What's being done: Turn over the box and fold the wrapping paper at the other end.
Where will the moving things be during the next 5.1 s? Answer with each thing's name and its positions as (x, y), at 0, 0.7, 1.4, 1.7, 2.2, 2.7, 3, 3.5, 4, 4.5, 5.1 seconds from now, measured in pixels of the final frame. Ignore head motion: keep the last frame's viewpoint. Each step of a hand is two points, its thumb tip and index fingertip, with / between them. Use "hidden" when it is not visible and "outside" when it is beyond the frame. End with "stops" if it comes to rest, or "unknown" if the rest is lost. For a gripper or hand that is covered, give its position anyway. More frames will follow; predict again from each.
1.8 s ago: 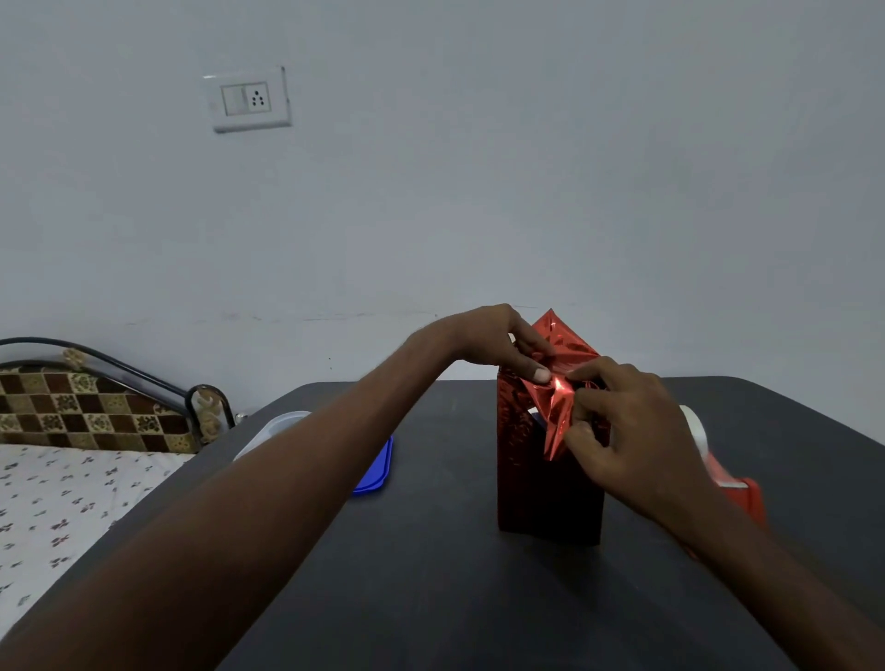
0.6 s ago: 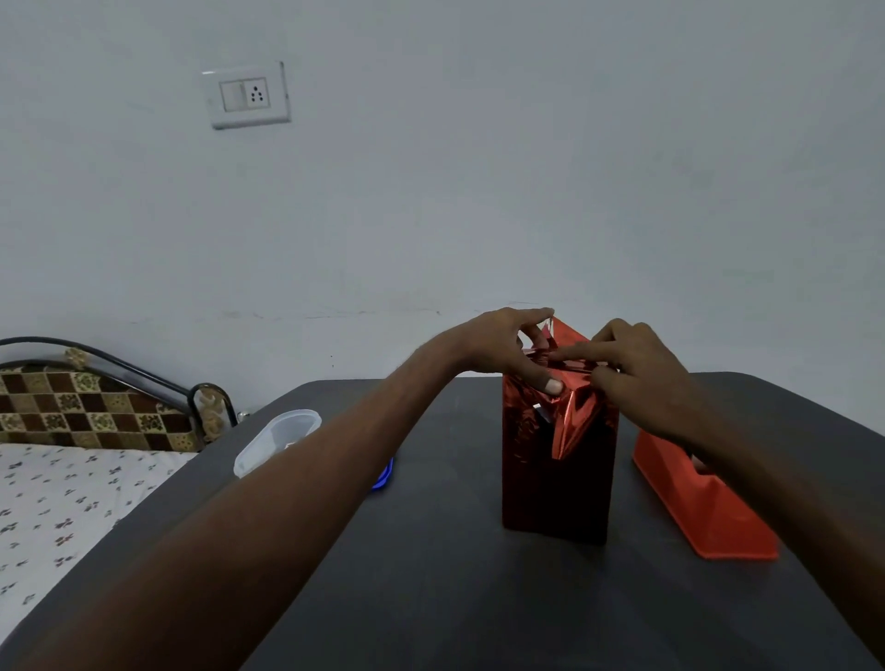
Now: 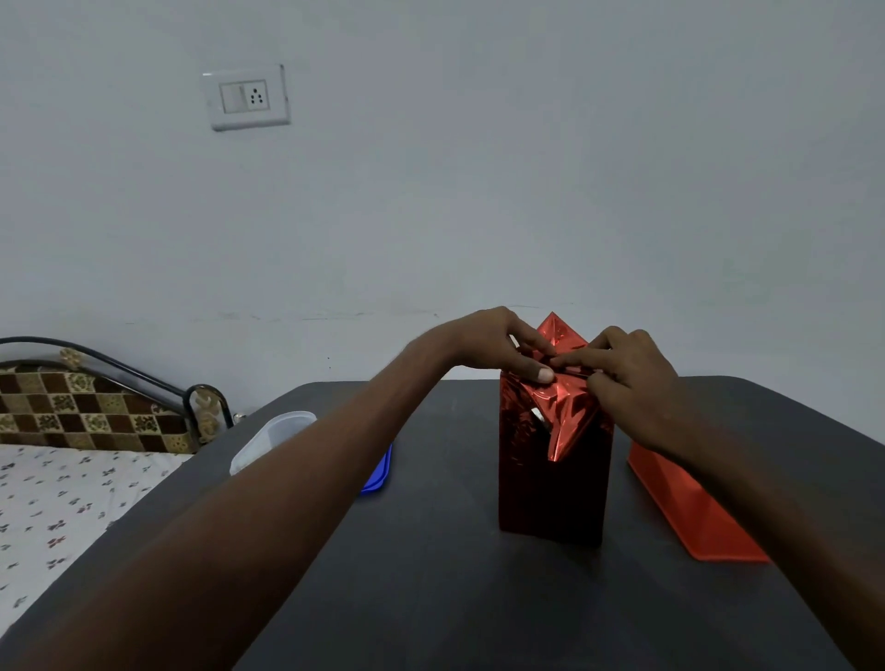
strip of clear tape: hidden hidden hidden hidden hidden (724, 460) (741, 491) (746, 507) (736, 521) (695, 403) (565, 348)
right hand: (597, 368)/(550, 355) (595, 372)/(552, 355) (744, 471)/(759, 467) (751, 469)/(754, 471) (732, 471)/(745, 486) (733, 460)/(739, 471) (758, 505)/(767, 510) (753, 512)/(744, 521) (735, 519)/(725, 528) (695, 410)/(703, 434) (557, 344)/(574, 349)

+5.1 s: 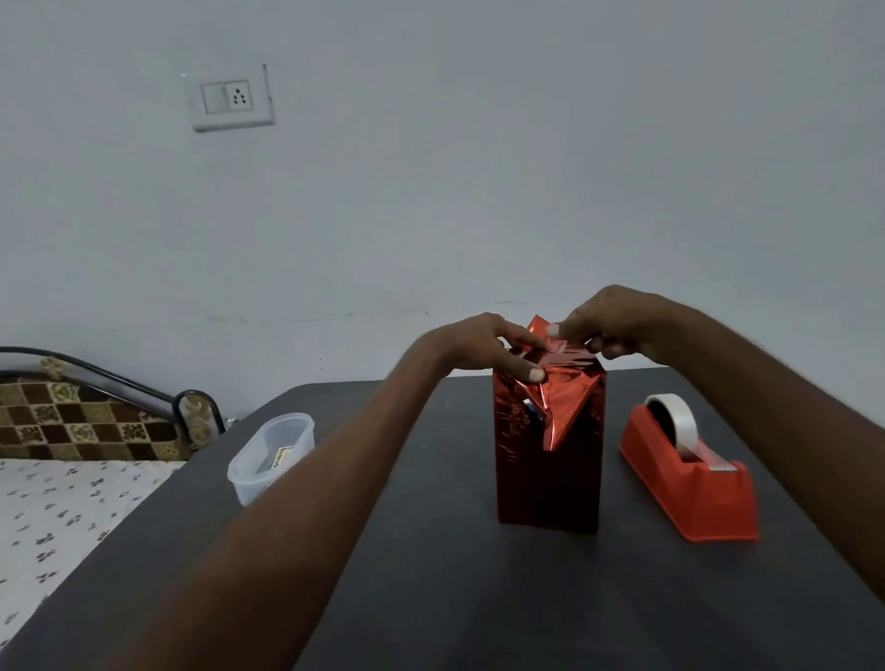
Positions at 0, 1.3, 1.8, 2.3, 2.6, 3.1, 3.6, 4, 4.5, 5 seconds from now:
strip of clear tape: (557, 342) (546, 356) hidden hidden hidden hidden hidden hidden hidden hidden
left hand: (541, 376)/(548, 350) (538, 378)/(544, 353) (545, 380)/(547, 350) (541, 348)/(544, 338) (510, 373)/(517, 338) (515, 357)/(514, 357) (548, 333)/(542, 324) (543, 318)/(544, 310) (503, 290)/(513, 285) (516, 317)/(517, 313)
right hand: (549, 338)/(566, 343) (530, 349)/(559, 356) (554, 362)/(555, 372) (568, 349)/(563, 366) (629, 375)/(583, 352) (580, 359)/(582, 364) (578, 356)/(580, 365) (568, 346)/(575, 354) (536, 313)/(540, 318) (532, 313)/(536, 318)

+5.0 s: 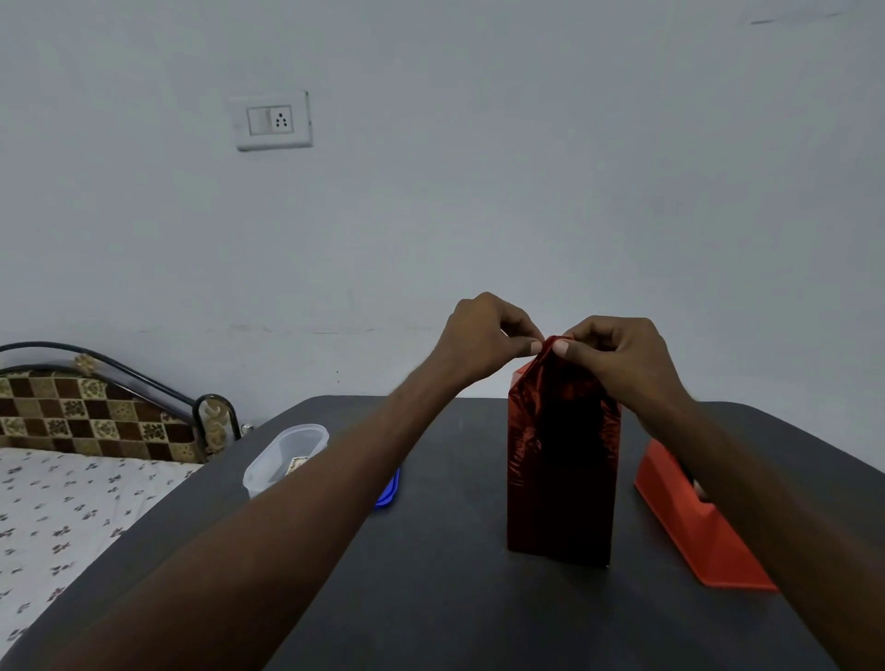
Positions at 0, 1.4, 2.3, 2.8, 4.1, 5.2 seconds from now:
left hand: (538, 344)/(539, 341) (544, 345)/(540, 352) (550, 365)/(548, 373) (548, 363)/(544, 373) (536, 372)/(553, 361) (588, 418)/(570, 368)
right hand: (555, 341)/(558, 347) (589, 365)/(592, 382) (597, 376)/(603, 383) (591, 376)/(598, 383) (580, 379)/(576, 381) (608, 379)/(582, 371)

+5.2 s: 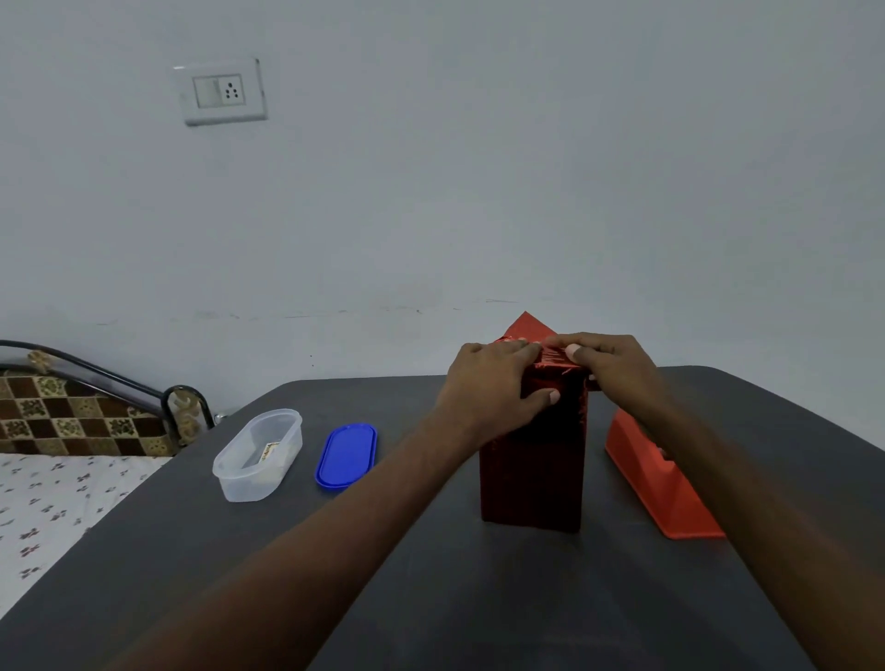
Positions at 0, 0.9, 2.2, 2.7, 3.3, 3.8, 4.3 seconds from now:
strip of clear tape: hidden hidden (712, 484) (705, 469) (560, 340) (560, 352) hidden
right hand: (573, 346)/(549, 340) (702, 453)/(722, 448) (717, 479)/(709, 491) (696, 472)/(698, 483) (557, 334)/(574, 345) (556, 347)/(593, 357) (554, 349)/(555, 368)

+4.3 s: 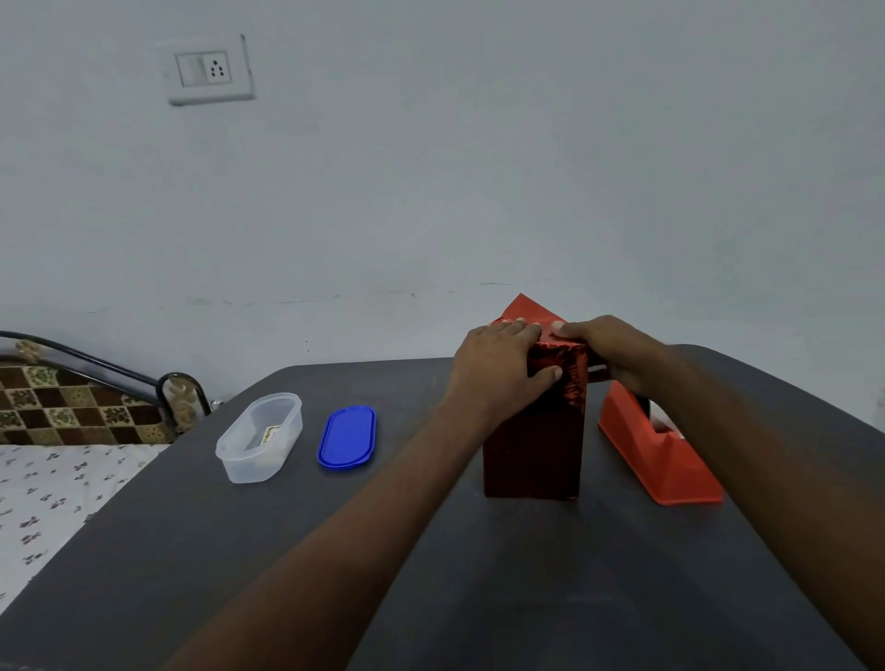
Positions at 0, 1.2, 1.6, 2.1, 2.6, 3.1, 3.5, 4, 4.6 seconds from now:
strip of clear tape: hidden hidden hidden (689, 415) (701, 461) (685, 429) (569, 280) (503, 313) (502, 328)
right hand: (551, 327)/(551, 346) (686, 400)/(695, 407) (699, 430)/(703, 429) (701, 417)/(699, 420) (704, 458)/(696, 470) (682, 434)/(681, 442) (568, 280)/(575, 293) (497, 312)/(510, 306) (494, 334)/(497, 315)

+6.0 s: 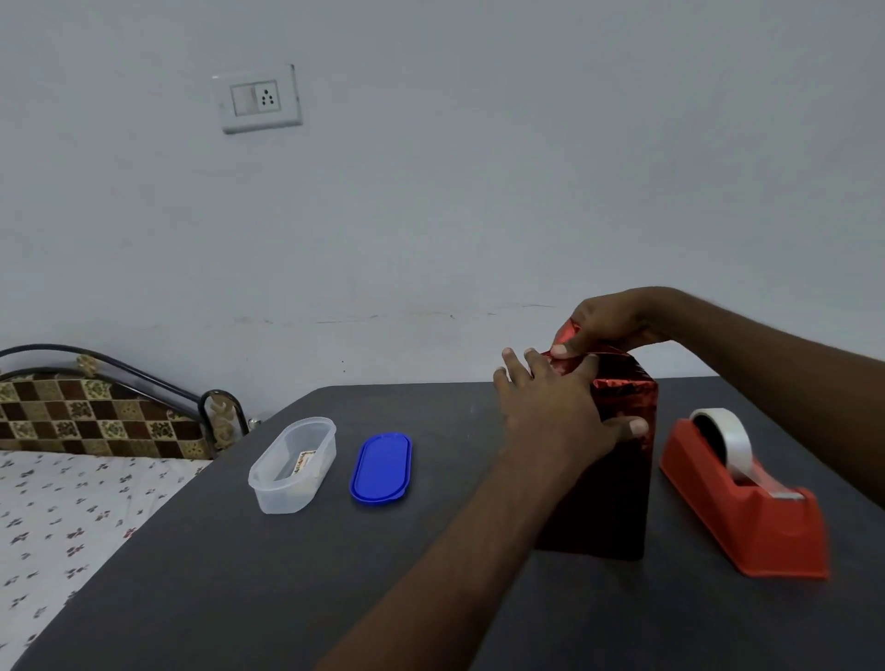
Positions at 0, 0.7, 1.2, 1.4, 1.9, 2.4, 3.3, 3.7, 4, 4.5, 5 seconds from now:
box wrapped in red foil paper: (597, 454) (596, 452) (591, 454) (589, 452) (586, 457) (589, 455) (583, 455) stops
left hand: (643, 421)/(594, 352) (635, 411)/(590, 350) (555, 337)/(533, 366) (544, 364)/(541, 364) (543, 364)/(515, 347) (511, 367)/(519, 302) (579, 297)/(575, 303) (606, 316)/(587, 339) (588, 330)/(577, 336) (580, 353)/(573, 354) (567, 354)/(566, 347)
right hand: (553, 357)/(568, 370) (577, 324)/(592, 339) (611, 345)/(618, 383) (614, 343)/(623, 382) (597, 350)/(591, 353) (563, 409)/(601, 371) (616, 382)/(622, 381) (613, 372)/(618, 378) (615, 358)/(621, 381) (619, 361)/(620, 364) (626, 363)/(599, 363)

